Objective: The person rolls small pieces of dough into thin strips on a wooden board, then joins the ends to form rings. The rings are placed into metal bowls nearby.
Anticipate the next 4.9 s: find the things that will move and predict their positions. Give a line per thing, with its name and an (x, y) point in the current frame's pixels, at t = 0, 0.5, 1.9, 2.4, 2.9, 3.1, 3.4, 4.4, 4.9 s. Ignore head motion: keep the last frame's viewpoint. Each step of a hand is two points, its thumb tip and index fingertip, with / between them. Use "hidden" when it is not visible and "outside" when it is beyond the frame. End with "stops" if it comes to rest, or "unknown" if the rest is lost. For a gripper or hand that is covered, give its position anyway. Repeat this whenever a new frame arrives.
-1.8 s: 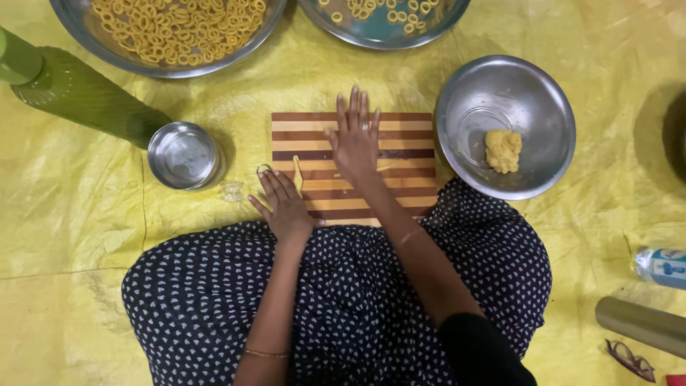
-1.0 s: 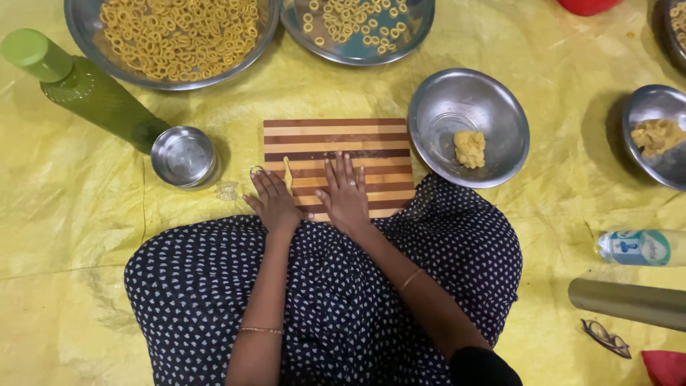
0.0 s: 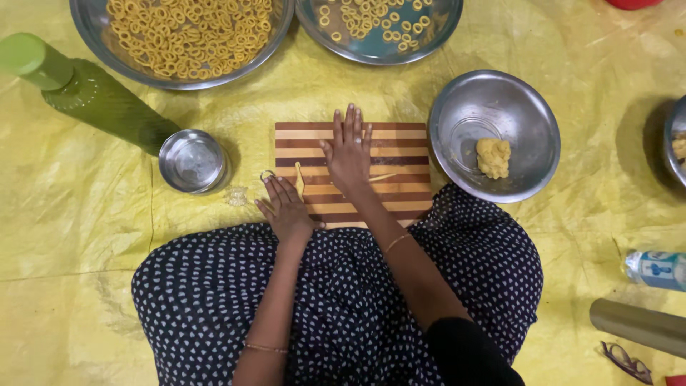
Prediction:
thin yellow dough strip: (377, 178) (344, 215) (360, 197) (343, 203) (350, 201) (352, 203) (353, 204) (355, 204) (349, 197)
left hand: (325, 228)/(278, 181) (324, 223)/(279, 179) (347, 212)/(351, 209) (342, 204)/(343, 197) (348, 208)/(350, 198) (348, 210)/(352, 201) (345, 208)/(348, 205) (350, 211)/(353, 203) (345, 198)/(348, 195)
right hand: (322, 139)/(339, 110) (350, 200)/(371, 171) (370, 197)/(366, 190) (353, 213)/(350, 206) (357, 207)/(356, 201) (359, 206)/(358, 200) (363, 205)/(362, 198) (360, 205)/(360, 199) (370, 196)/(374, 194)

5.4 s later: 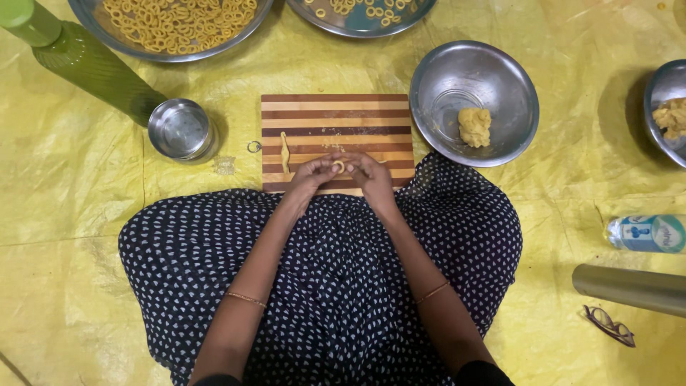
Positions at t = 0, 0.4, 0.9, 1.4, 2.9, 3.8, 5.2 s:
short yellow dough strip: (381, 162) (381, 162) (381, 162) (381, 162) (381, 162) (358, 170) hidden
left hand: (339, 168)/(342, 167) (338, 167)/(340, 167) (335, 168)/(340, 164) (337, 168)/(339, 164) (293, 153)/(260, 141) (292, 157)/(265, 146) (321, 195)/(274, 148)
right hand: (346, 168)/(340, 157) (343, 170)/(340, 164) (343, 170)/(339, 163) (339, 170)/(341, 168) (384, 172)/(388, 159) (361, 171)/(360, 166) (341, 149)/(359, 120)

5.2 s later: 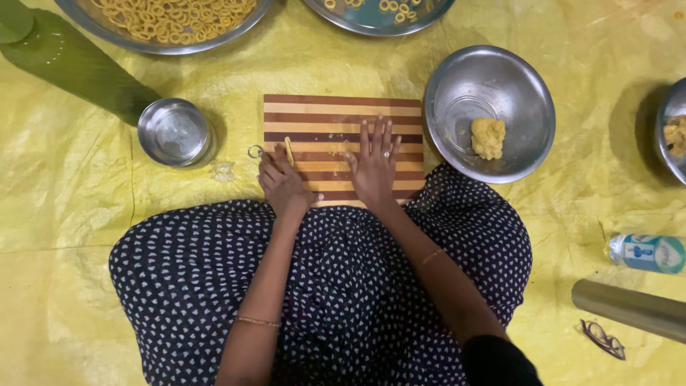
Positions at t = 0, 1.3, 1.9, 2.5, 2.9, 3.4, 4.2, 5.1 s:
short yellow dough strip: hidden hidden (364, 191) (351, 177) (355, 172) (342, 178) stops
left hand: (322, 197)/(274, 147) (323, 197)/(276, 147) (323, 176)/(314, 151) (338, 177)/(345, 174) (340, 181)/(343, 178) (339, 178)/(340, 173) (341, 178)/(344, 175) (341, 176)/(339, 169)
right hand: (346, 151)/(366, 121) (332, 149)/(345, 118) (374, 193)/(371, 179) (362, 175)/(358, 169) (362, 174)/(361, 161) (350, 183)/(351, 176) (347, 186)/(351, 170) (350, 177)/(354, 165)

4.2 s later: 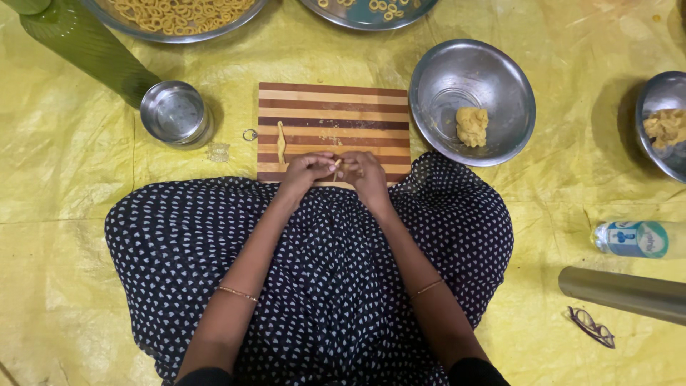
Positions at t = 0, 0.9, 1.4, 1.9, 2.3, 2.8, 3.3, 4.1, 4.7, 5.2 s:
left hand: (334, 168)/(337, 165) (334, 165)/(333, 158) (334, 168)/(338, 159) (334, 167)/(336, 162) (325, 149)/(331, 148) (334, 159)/(340, 158) (333, 164)/(336, 163) (333, 162)/(340, 162) (333, 159)/(336, 165) (331, 156)/(335, 161)
right hand: (340, 175)/(343, 160) (342, 165)/(346, 154) (347, 164)/(351, 153) (345, 165)/(351, 153) (358, 170)/(351, 161) (342, 165)/(341, 159) (338, 161)/(332, 154) (344, 158)/(338, 152) (343, 164)/(335, 154) (340, 166)/(337, 159)

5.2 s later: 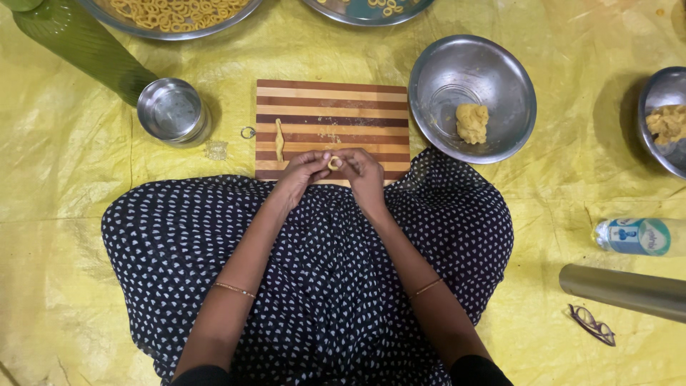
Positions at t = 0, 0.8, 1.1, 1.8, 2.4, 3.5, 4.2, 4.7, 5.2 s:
short yellow dough strip: (334, 163) (379, 45) outside hidden hidden hidden hidden hidden hidden
tapered yellow dough piece: (279, 139) (279, 139) (279, 139) (279, 132) (343, 160) (353, 162) (356, 159) stops
left hand: (329, 153)/(334, 157) (285, 131)/(286, 131) (281, 132)/(284, 133) (287, 145)/(274, 133) (335, 161)/(330, 142) (278, 147)/(274, 142) (275, 151)/(274, 141) (312, 173)/(257, 134) (310, 189)/(261, 146)
right hand: (338, 162)/(335, 156) (328, 169)/(329, 170) (400, 3)/(390, 12) (363, 171)/(363, 169) (365, 147)/(358, 150) (345, 164)/(345, 160) (357, 191)/(345, 162) (328, 190)/(341, 160) (306, 97)/(321, 65)

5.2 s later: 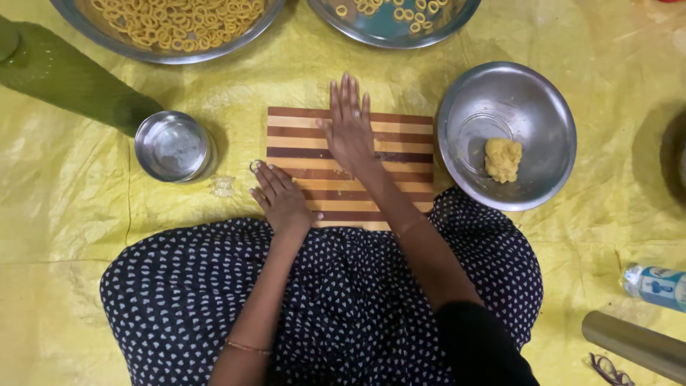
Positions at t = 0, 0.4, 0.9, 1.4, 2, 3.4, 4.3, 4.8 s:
tapered yellow dough piece: (374, 186) (376, 187) (377, 188) (367, 188) (366, 194) hidden (372, 158) hidden
left hand: (320, 213)/(269, 167) (321, 212)/(271, 165) (322, 199)/(272, 154) (324, 199)/(271, 153) (323, 201)/(270, 153) (324, 211)/(273, 164) (321, 211)/(270, 162) (313, 217)/(272, 172)
right hand: (318, 118)/(336, 82) (322, 125)/(347, 92) (340, 218)/(353, 184) (370, 202)/(394, 175) (357, 213)/(370, 183) (336, 143)/(356, 112) (321, 163)/(337, 129) (310, 84)/(332, 53)

